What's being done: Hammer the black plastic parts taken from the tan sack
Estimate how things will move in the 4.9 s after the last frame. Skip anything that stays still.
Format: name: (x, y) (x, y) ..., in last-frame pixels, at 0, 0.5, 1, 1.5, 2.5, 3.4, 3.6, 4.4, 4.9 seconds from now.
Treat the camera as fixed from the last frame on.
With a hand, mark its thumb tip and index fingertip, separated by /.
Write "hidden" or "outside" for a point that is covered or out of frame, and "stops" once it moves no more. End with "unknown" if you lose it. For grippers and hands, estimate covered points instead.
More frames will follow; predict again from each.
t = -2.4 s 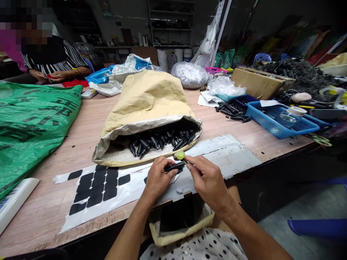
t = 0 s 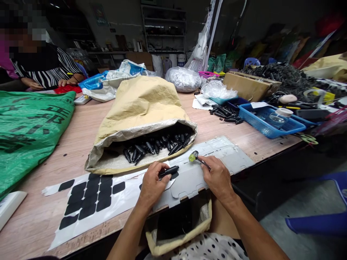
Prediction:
small mallet with yellow-green tip: (201, 160) (195, 161) (196, 161) (196, 161) (199, 162) (175, 167) (181, 163) (198, 160) (192, 163)
left hand: (168, 175)/(170, 170) (183, 226)/(186, 222) (133, 159)/(134, 158) unknown
right hand: (205, 165)/(198, 157) (203, 165)/(198, 158) (202, 165)/(197, 158) (202, 165)/(197, 159) (202, 167)/(199, 159) (186, 173)/(177, 164) (189, 170)/(180, 161) (204, 165)/(198, 157) (198, 167)/(192, 161)

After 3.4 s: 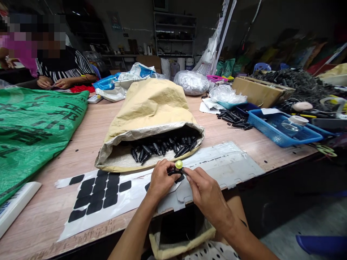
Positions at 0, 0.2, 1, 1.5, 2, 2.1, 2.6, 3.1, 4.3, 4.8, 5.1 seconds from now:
small mallet with yellow-green tip: (182, 170) (189, 166) (205, 164) (199, 167) (198, 166) (198, 166) (190, 169) (184, 174) (206, 160) stops
black plastic part: (175, 171) (177, 171) (177, 168) (176, 168) (176, 170) (177, 171) (177, 172) (175, 174) (190, 191) hidden hidden
left hand: (178, 174)/(178, 171) (177, 174)/(178, 170) (177, 167)/(178, 170) (174, 166)/(177, 167) (175, 169)/(177, 170) (175, 171)/(177, 170) (176, 175)/(177, 172) (176, 176)/(177, 174) (188, 196)/(190, 194) (184, 239)/(187, 232) (186, 192)/(186, 194)
right hand: (193, 177)/(184, 167) (197, 174)/(188, 164) (211, 169)/(205, 162) (205, 172)/(199, 164) (204, 172)/(198, 164) (203, 172)/(197, 163) (199, 176)/(190, 166) (194, 181)/(184, 172) (214, 165)/(208, 158) stops

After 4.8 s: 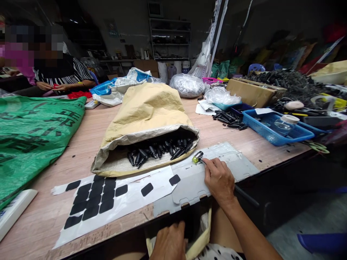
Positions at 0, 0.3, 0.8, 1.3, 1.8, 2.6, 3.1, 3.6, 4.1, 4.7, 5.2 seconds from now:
small mallet with yellow-green tip: (201, 161) (201, 161) (201, 161) (201, 161) (201, 161) (202, 161) (191, 171) (177, 179) (187, 174) (204, 164) (201, 163)
black plastic part: hidden hidden hidden (144, 157) (139, 159) (171, 178) (172, 180) (168, 180) (172, 179) (173, 175) (172, 174)
left hand: (181, 242)/(184, 235) (180, 194)/(182, 196) (143, 149)/(138, 150) (148, 156)/(140, 151) (149, 159)/(138, 157) (171, 177)/(171, 176) (174, 182)/(174, 179) (173, 182)/(174, 180) (173, 182)/(174, 179) (171, 175)/(169, 186) (168, 173)/(164, 185)
right hand: (208, 166)/(203, 159) (208, 166)/(204, 159) (209, 166)/(203, 159) (208, 166)/(204, 159) (209, 166)/(204, 160) (209, 166)/(204, 160) (199, 175)/(190, 166) (192, 187)/(178, 175) (197, 183)/(186, 172) (211, 169)/(204, 162) (210, 169)/(203, 163)

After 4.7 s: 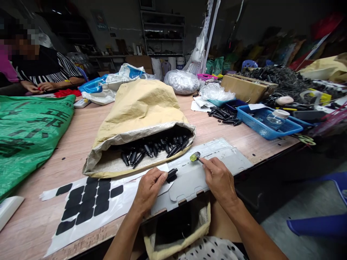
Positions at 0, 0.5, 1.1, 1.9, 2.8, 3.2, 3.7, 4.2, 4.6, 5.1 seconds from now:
small mallet with yellow-green tip: (200, 160) (197, 160) (213, 172) (213, 172) (191, 169) (184, 174) (203, 159) stops
black plastic part: (170, 173) (169, 172) (172, 177) (173, 180) (167, 178) (167, 179) (167, 177) (169, 175) (168, 177) (185, 210)
left hand: (167, 173)/(166, 184) (164, 171)/(160, 184) (167, 174)/(165, 185) (168, 176)/(168, 185) (170, 179)/(172, 176) (170, 180)/(171, 177) (169, 177)/(172, 176) (168, 173)/(167, 183) (168, 178)/(170, 175) (180, 209)/(184, 208)
right hand: (207, 165)/(200, 158) (206, 165)/(199, 159) (177, 181)/(174, 171) (174, 186)/(178, 182) (201, 174)/(195, 170) (198, 188)/(186, 173) (210, 169)/(205, 157) (211, 164)/(208, 156) stops

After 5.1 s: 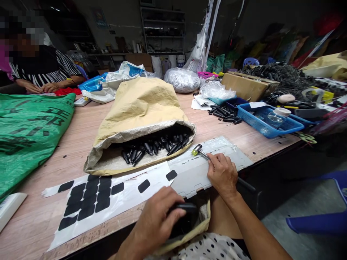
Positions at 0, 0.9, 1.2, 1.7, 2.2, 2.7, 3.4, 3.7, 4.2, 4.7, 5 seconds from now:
small mallet with yellow-green tip: (204, 155) (203, 155) (203, 155) (204, 155) (192, 163) (183, 173) (179, 174) (182, 174) (204, 155) stops
black plastic part: hidden (126, 155) (142, 158) (168, 174) (169, 174) (168, 175) (167, 175) (167, 175) (168, 169) (169, 170) (174, 179)
left hand: (180, 206)/(184, 205) (128, 157)/(124, 159) (145, 161)/(143, 158) (170, 176)/(169, 172) (169, 177)/(169, 173) (170, 177)/(170, 174) (169, 177)/(171, 174) (170, 177)/(171, 174) (165, 167)/(165, 179) (165, 167)/(167, 179) (174, 180)/(173, 187)
right hand: (211, 162)/(208, 154) (211, 162)/(208, 154) (211, 162)/(208, 154) (211, 161)/(208, 154) (201, 170)/(194, 162) (193, 182)/(183, 171) (194, 185)/(181, 173) (198, 182)/(185, 171) (213, 162)/(206, 155) (212, 158)/(207, 152) (212, 158)/(207, 152)

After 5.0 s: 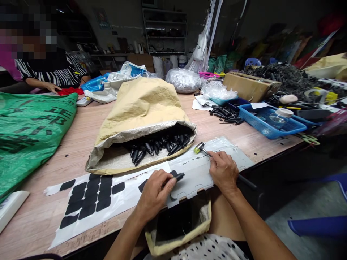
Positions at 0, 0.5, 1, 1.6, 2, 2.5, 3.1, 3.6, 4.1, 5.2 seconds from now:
small mallet with yellow-green tip: (206, 153) (205, 153) (206, 153) (206, 152) (206, 149) (176, 174) (182, 169) (207, 150) stops
black plastic part: hidden hidden (139, 156) (169, 176) (169, 175) (167, 175) (169, 175) (168, 170) (166, 168) hidden
left hand: (175, 180)/(174, 187) (184, 225)/(187, 222) (143, 157)/(139, 157) (171, 178)/(170, 175) (170, 178)/(169, 175) (170, 178)/(169, 175) (169, 178)/(169, 174) (168, 170)/(168, 177) (161, 166)/(164, 178) (143, 160)/(142, 159)
right hand: (213, 158)/(209, 152) (213, 158)/(209, 152) (213, 158)/(208, 152) (213, 158)/(209, 152) (213, 157)/(207, 149) (191, 182)/(178, 172) (198, 181)/(184, 169) (216, 156)/(210, 150) stops

